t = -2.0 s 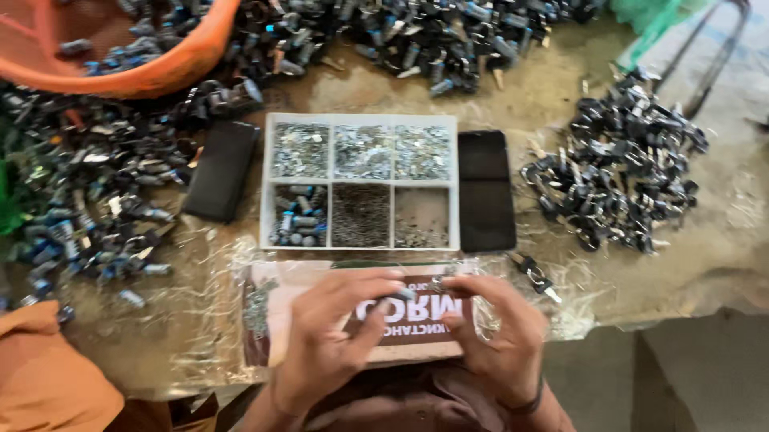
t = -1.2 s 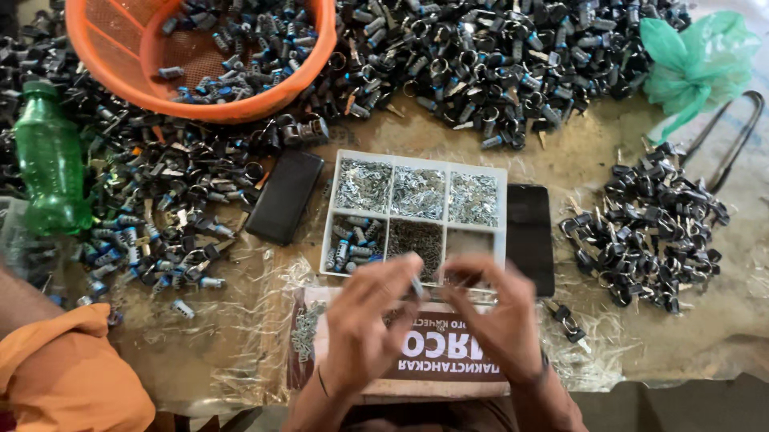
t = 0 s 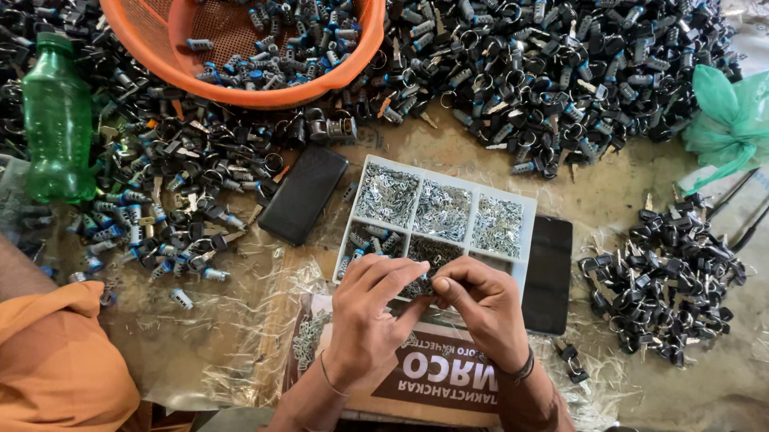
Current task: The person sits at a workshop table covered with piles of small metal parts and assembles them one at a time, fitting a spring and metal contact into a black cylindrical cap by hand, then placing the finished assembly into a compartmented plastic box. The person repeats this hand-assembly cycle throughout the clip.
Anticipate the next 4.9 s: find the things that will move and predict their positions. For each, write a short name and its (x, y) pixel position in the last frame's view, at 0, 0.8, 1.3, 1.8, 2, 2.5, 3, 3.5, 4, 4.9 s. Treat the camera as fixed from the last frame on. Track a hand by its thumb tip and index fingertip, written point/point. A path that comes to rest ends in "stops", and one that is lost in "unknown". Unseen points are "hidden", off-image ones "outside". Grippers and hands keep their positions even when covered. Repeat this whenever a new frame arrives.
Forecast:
right hand: (440, 283)/(435, 284) (448, 281)/(442, 280) (438, 289)/(434, 285) (429, 269)/(430, 257) (442, 264)/(445, 252) (439, 280)/(437, 280) (429, 290)/(432, 281) (444, 261)/(449, 256) (439, 272)/(438, 267) (456, 266)/(452, 264)

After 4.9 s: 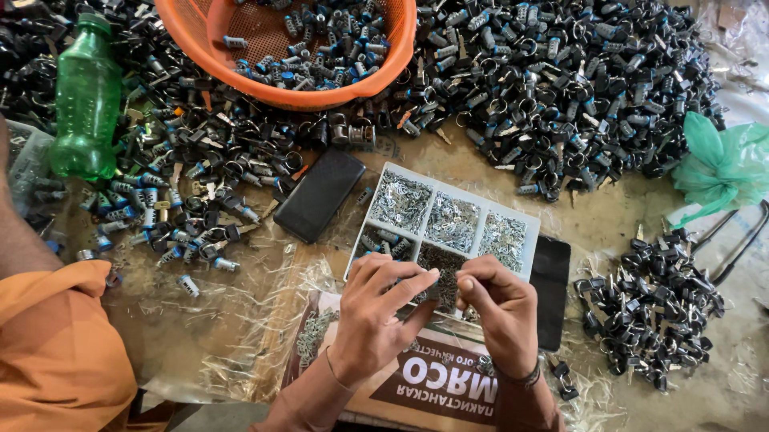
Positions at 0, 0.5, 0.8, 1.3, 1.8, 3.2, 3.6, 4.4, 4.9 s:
grey lock cylinder with blue end: (427, 292) (427, 289) (427, 290) (425, 290) (425, 289) (424, 291) (426, 295) (318, 352) (239, 393)
left hand: (431, 303)/(434, 272) (433, 301)/(431, 271) (429, 303)/(432, 271) (429, 303)/(429, 273) (431, 301)/(429, 269) (430, 301)/(430, 271) (428, 309)/(424, 276) (468, 422)/(482, 394) (260, 407)/(225, 375)
right hand: (461, 278)/(457, 276) (448, 293)/(459, 265) (445, 294)/(459, 268) (434, 283)/(434, 268) (448, 289)/(448, 287) (441, 302)/(442, 290) (450, 286)/(455, 270) (468, 414)/(467, 384) (325, 384)/(334, 344)

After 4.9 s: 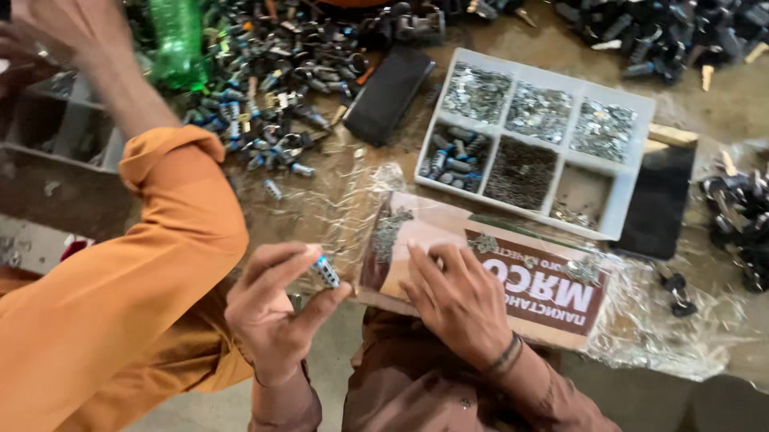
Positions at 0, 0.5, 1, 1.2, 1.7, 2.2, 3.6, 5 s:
grey lock cylinder with blue end: (326, 271) (395, 277) (484, 327) (499, 338) (513, 345) (517, 337) (525, 341) (542, 352)
left hand: (345, 287)/(312, 252) (403, 294)/(390, 259) (483, 347)/(484, 307) (497, 358)/(496, 313) (507, 360)/(515, 325) (512, 356)/(517, 318) (518, 361)/(528, 323) (534, 369)/(548, 333)
right hand: (404, 283)/(412, 243) (437, 319)/(444, 286) (520, 334)/(531, 331) (513, 335)/(528, 333) (518, 347)/(521, 334) (539, 335)/(573, 313) (523, 336)/(598, 299) (541, 357)/(541, 341)

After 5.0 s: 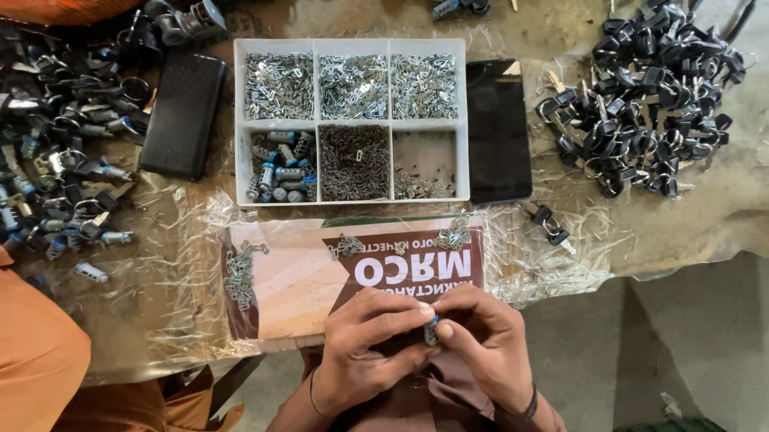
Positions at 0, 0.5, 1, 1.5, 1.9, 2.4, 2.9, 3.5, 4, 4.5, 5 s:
grey lock cylinder with blue end: (431, 330) (421, 323) (433, 328) (428, 332) (430, 325) (366, 315) (349, 310) (337, 312) (393, 325) (405, 330) (405, 324)
left hand: (432, 348)/(428, 311) (423, 343)/(416, 304) (431, 346)/(426, 311) (429, 351)/(422, 312) (430, 341)/(426, 310) (374, 337)/(357, 300) (356, 328)/(336, 294) (347, 331)/(324, 296) (397, 345)/(383, 309) (407, 352)/(397, 312) (408, 340)/(398, 311)
right hand: (443, 327)/(439, 311) (426, 303)/(447, 253) (447, 337)/(449, 325) (445, 330)/(453, 328) (447, 333)/(445, 322) (400, 305)/(410, 277) (380, 323)/(400, 263) (357, 315)/(370, 254) (419, 332)/(420, 324) (427, 333)/(441, 332) (425, 331)/(437, 310)

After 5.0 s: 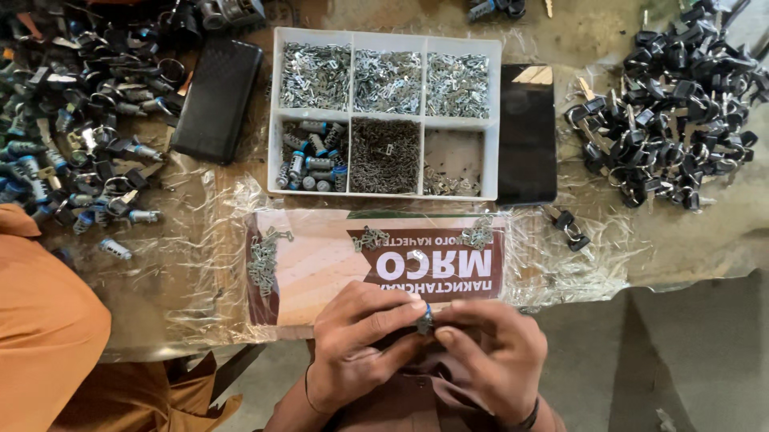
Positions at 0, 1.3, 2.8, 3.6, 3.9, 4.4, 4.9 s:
grey lock cylinder with blue end: (424, 319) (416, 315) (406, 310) (418, 313) (438, 328) (435, 326) (411, 327)
left hand: (425, 336)/(420, 306) (421, 335)/(413, 299) (410, 331)/(399, 295) (422, 333)/(412, 297) (439, 350)/(433, 310) (430, 343)/(429, 312) (407, 345)/(399, 313)
right hand: (440, 329)/(453, 309) (558, 247)/(591, 230) (433, 319)/(460, 259) (467, 334)/(464, 324) (483, 318)/(493, 315) (447, 335)/(454, 328) (428, 315)/(424, 305)

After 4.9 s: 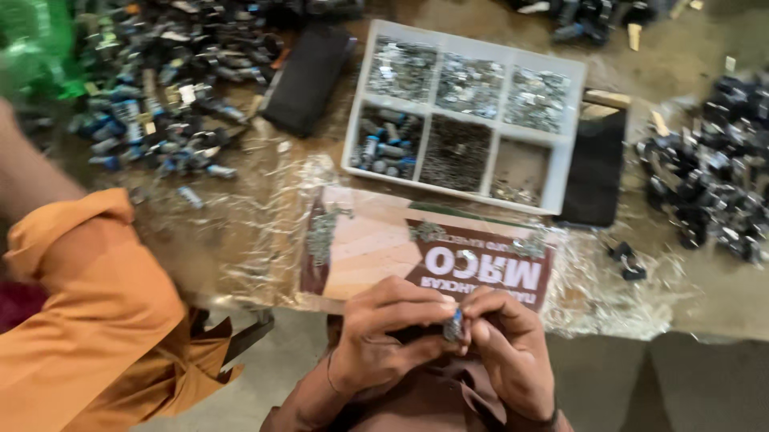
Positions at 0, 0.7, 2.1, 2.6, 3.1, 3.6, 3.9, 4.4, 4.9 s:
grey lock cylinder with blue end: (453, 325) (365, 292) (498, 328) (486, 307) (453, 304) (452, 313) (453, 294) (452, 294) hidden
black-headed keys on a ring: (627, 262) (627, 262) (627, 262) (559, 325) (489, 307) (490, 313) (478, 286) (485, 300) hidden
left hand: (444, 342)/(445, 309) (371, 310)/(353, 277) (481, 333)/(499, 315) (486, 320)/(492, 298) (455, 307)/(457, 292) (446, 314)/(451, 305) (448, 299)/(444, 284) (443, 304)/(431, 280) (403, 282)/(396, 268)
right hand: (464, 320)/(461, 309) (424, 324)/(413, 299) (553, 301)/(568, 287) (550, 332)/(562, 314) (486, 314)/(489, 298) (481, 321)/(486, 303) (475, 295)/(472, 277) (478, 308)/(479, 291) (517, 222)/(508, 226)

